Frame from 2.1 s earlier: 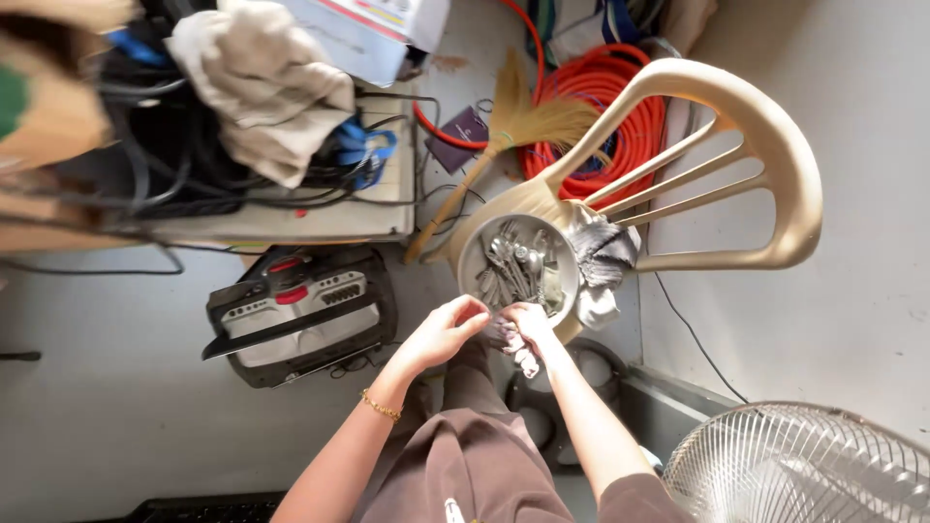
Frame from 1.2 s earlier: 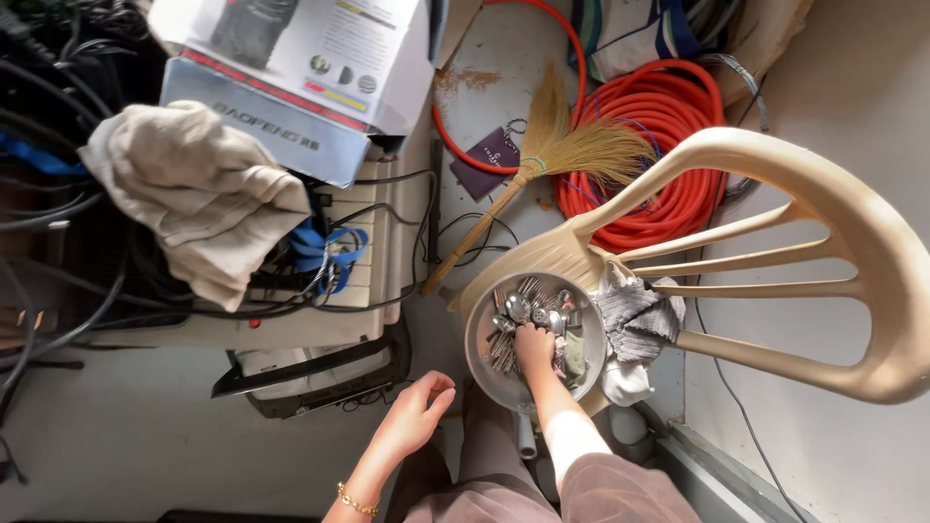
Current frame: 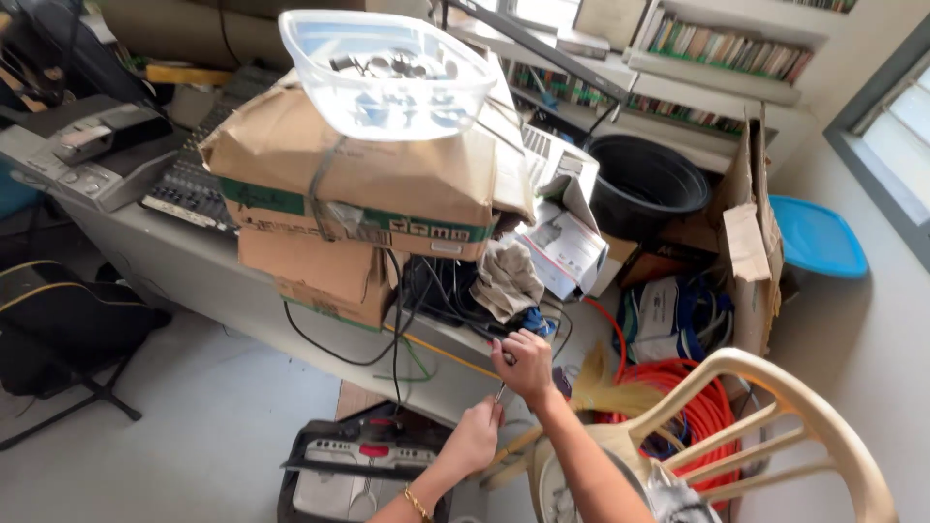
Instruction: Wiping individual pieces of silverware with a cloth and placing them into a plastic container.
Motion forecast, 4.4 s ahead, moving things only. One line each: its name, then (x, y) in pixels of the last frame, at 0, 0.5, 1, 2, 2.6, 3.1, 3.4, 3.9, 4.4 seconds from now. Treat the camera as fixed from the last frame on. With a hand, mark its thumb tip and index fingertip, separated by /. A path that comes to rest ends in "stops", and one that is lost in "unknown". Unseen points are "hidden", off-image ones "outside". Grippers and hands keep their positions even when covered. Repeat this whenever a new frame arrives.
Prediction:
purple checked cloth: (511, 357) (499, 377) (499, 393) (436, 108) (554, 519) outside outside outside (581, 498)
metal spoon: (501, 389) (491, 400) (504, 424) hidden hidden hidden hidden hidden hidden
left hand: (498, 408)/(497, 422) (491, 416)/(491, 429) (478, 392)/(469, 373) (381, 381)/(394, 376) (528, 443)/(526, 457) (570, 484)/(571, 490) (555, 475)/(556, 486) (561, 484)/(557, 488) (526, 444)/(537, 467)
right hand: (496, 342)/(506, 358) (537, 329)/(518, 356) (517, 350)/(488, 386) (450, 37)/(430, 65) (552, 464)/(538, 482) outside outside outside (555, 463)/(555, 454)

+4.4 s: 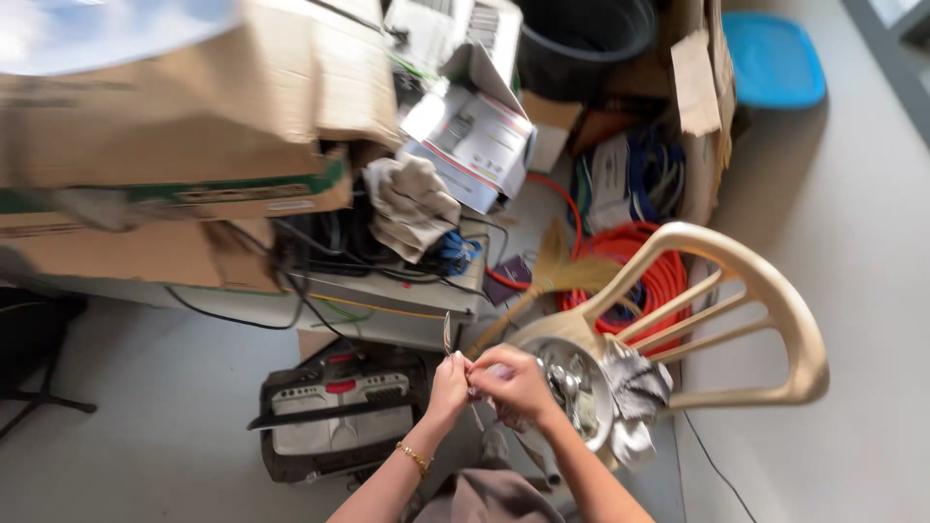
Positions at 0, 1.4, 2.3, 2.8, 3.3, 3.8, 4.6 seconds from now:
purple checked cloth: (506, 407) (368, 335) outside (437, 360) (554, 476) (535, 445) (474, 347)
metal spoon: (455, 363) (348, 339) outside hidden hidden hidden hidden
left hand: (457, 355)/(471, 374) (339, 347)/(347, 341) (272, 363)/(286, 365) (394, 370)/(393, 374) (510, 414)/(508, 414) (511, 392)/(508, 397) (446, 360)/(455, 382)
right hand: (476, 379)/(476, 369) (352, 308)/(347, 324) outside (402, 354)/(412, 348) (549, 438)/(548, 433) (538, 431)/(539, 430) (460, 335)/(461, 313)

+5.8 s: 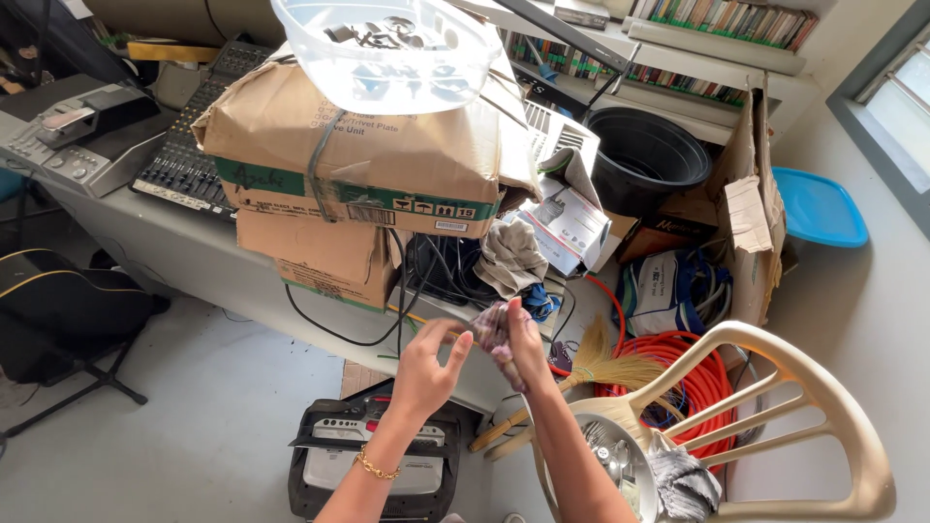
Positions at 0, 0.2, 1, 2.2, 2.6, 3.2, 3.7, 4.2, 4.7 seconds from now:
purple checked cloth: (497, 338) (484, 361) (453, 66) outside outside outside (577, 425) (492, 348) (500, 333)
metal spoon: (511, 378) (473, 336) (384, 2) hidden hidden hidden hidden hidden hidden
metal spoon: hidden hidden hidden hidden hidden hidden (550, 391) (479, 376) (475, 365)
left hand: (473, 333)/(466, 331) (472, 320)/(469, 318) (405, 338)/(399, 317) (596, 478)/(594, 478) (575, 459)/(570, 461) (558, 472)/(558, 466) (534, 413)/(540, 425) (472, 399)/(472, 403) (467, 397)/(470, 398)
right hand: (519, 294)/(483, 329) (484, 310)/(473, 356) (443, 20)/(438, 22) outside outside (623, 499)/(620, 500) (572, 397)/(571, 388) (526, 303)/(515, 311) (523, 298)/(503, 300)

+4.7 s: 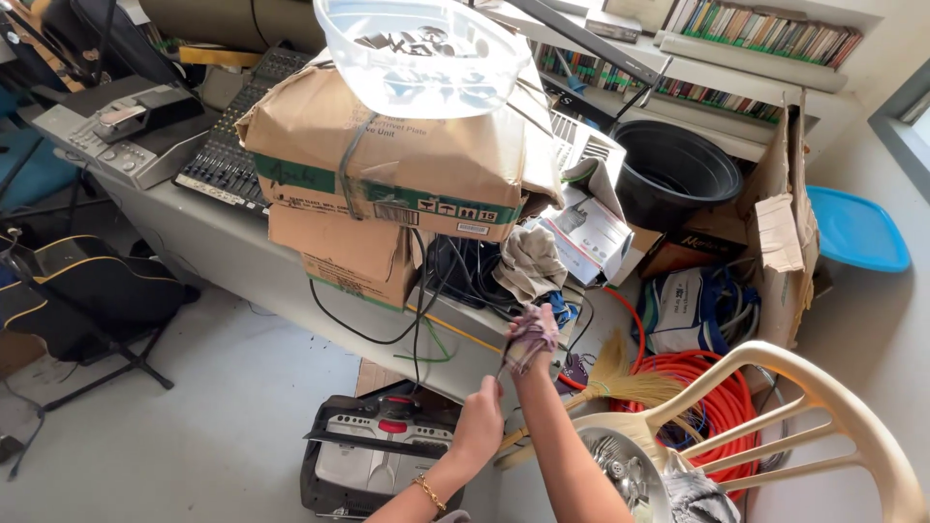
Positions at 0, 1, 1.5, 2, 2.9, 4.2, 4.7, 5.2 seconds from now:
purple checked cloth: (529, 337) (511, 441) (504, 104) (555, 328) outside outside outside outside
metal spoon: (504, 366) (454, 345) (479, 13) hidden hidden hidden hidden hidden
metal spoon: hidden hidden hidden hidden hidden hidden (610, 520) (625, 439)
left hand: (496, 396)/(498, 398) (430, 294)/(431, 276) (460, 337)/(473, 340) (510, 358)/(514, 351) (619, 486)/(612, 493) (580, 500)/(579, 503) (613, 504)/(603, 505) (626, 425)/(636, 438)
right hand: (553, 305)/(533, 306) (485, 414)/(490, 418) (503, 46)/(504, 56) (543, 291)/(544, 297) outside (658, 512)/(659, 521) (618, 517)/(618, 517) outside

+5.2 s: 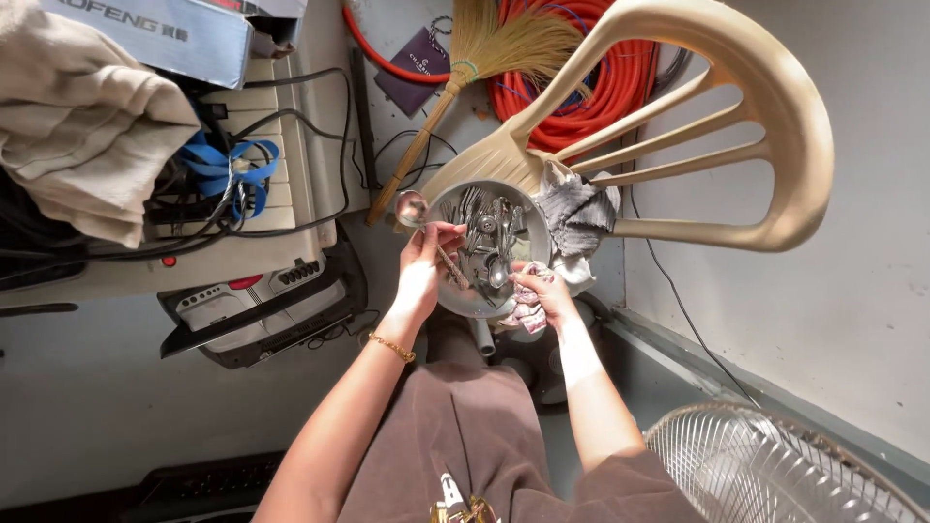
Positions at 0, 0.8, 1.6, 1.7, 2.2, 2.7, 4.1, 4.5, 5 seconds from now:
purple checked cloth: (529, 302) (489, 321) (440, 308) (431, 305) (322, 323) (195, 414) (297, 358) (524, 325) (506, 320)
metal spoon: (433, 241) (400, 278) (436, 324) (419, 323) (326, 328) (240, 444) hidden hidden hidden
left hand: (428, 223)/(449, 227) (400, 264)/(420, 269) (444, 329)/(451, 335) (426, 331)/(437, 344) (333, 366)/(352, 352) (169, 444)/(180, 360) (221, 394)/(250, 385) (453, 365)/(458, 362) (425, 316)/(433, 309)
right hand: (513, 277)/(517, 262) (476, 297)/(490, 294) (415, 314)/(431, 315) (398, 295)/(418, 309) (335, 252)/(323, 288) (119, 397)/(158, 402) (254, 335)/(255, 317) (509, 303)/(510, 302) (499, 287)/(513, 285)

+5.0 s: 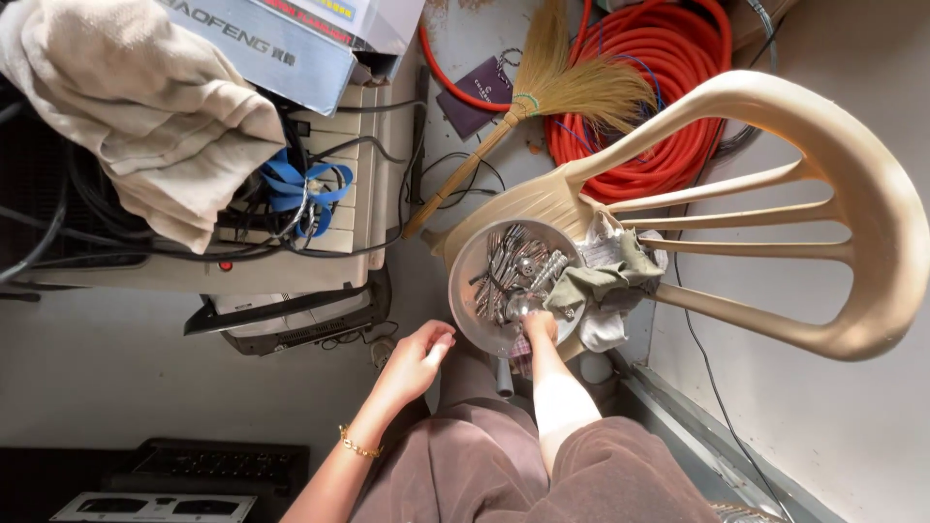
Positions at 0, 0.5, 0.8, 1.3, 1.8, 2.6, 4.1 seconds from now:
purple checked cloth: (520, 352) (517, 340) (522, 361) (520, 416) (274, 395) (211, 376) hidden
metal spoon: hidden (520, 309) (522, 319) (433, 371) (305, 366) (231, 404) hidden
left hand: (447, 340)/(455, 334) (452, 357)/(454, 351) (457, 368)/(460, 359) (442, 374)/(429, 378) (339, 350)/(350, 341) (215, 398)/(240, 365) outside
right hand: (518, 318)/(533, 318) (516, 317)/(531, 329) (529, 330)/(537, 335) (482, 400)/(490, 395) (244, 393)/(271, 394) (183, 366)/(196, 345) unknown

